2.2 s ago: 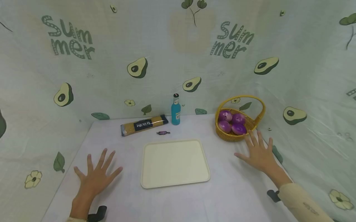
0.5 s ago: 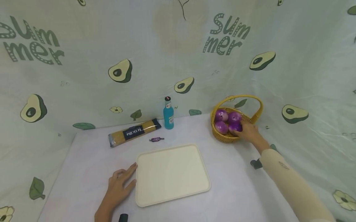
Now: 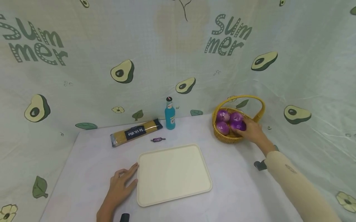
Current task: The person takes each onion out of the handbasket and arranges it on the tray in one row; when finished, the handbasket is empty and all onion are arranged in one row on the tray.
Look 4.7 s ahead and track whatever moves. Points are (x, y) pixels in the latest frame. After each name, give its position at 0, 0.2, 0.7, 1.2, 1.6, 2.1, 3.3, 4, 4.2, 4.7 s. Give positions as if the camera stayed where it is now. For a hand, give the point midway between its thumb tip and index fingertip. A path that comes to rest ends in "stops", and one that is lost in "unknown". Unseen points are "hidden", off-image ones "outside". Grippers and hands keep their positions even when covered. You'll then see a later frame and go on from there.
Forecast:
dark purple onion: (239, 126) (239, 125) (240, 125) (236, 126) (231, 128) (226, 130) (211, 136) (198, 139) (193, 142) (184, 146)
right hand: (241, 125) (241, 124) (241, 123) (237, 124) (234, 126) (230, 130) (215, 137) (202, 141) (196, 143) (186, 148)

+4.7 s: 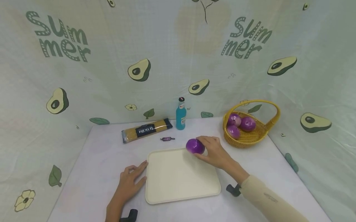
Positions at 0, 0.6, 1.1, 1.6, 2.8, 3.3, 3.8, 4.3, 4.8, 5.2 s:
dark purple onion: (195, 146) (185, 148) (179, 149) (175, 151) (163, 153) (158, 155) (156, 156) (154, 156) stops
right hand: (197, 149) (186, 151) (180, 151) (175, 153) (163, 156) (158, 157) (155, 160) (154, 159) stops

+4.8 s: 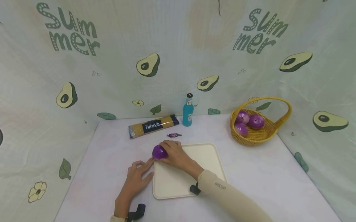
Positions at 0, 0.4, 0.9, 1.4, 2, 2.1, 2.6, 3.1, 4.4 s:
right hand: (159, 155) (160, 154) (168, 152) (187, 146) (206, 140) (210, 139) (225, 134) (239, 128) (247, 127)

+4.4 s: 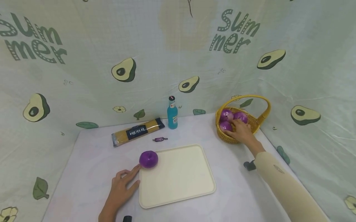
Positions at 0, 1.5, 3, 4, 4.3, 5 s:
light purple onion: (226, 127) (229, 127) (226, 127) (218, 132) (216, 133) (208, 136)
right hand: (230, 126) (234, 127) (231, 128) (223, 134) (220, 136) (213, 139)

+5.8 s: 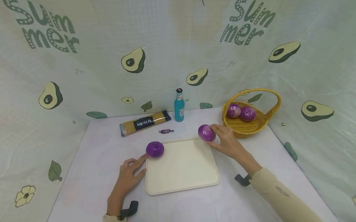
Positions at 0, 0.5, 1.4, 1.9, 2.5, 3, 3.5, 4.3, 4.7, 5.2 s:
light purple onion: (206, 133) (201, 135) (189, 141) (182, 142) (177, 145) (174, 146) (173, 146) (172, 146) (173, 149) (173, 149)
right hand: (210, 137) (204, 139) (192, 145) (185, 146) (179, 148) (176, 148) (175, 149) (175, 149) (180, 145) (195, 140)

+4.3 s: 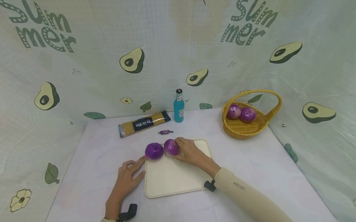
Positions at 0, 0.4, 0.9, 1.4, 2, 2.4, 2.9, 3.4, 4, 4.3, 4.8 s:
right hand: (175, 151) (180, 147) (195, 142) (213, 137) (232, 127) (236, 124) (242, 121) (246, 120) (250, 118) stops

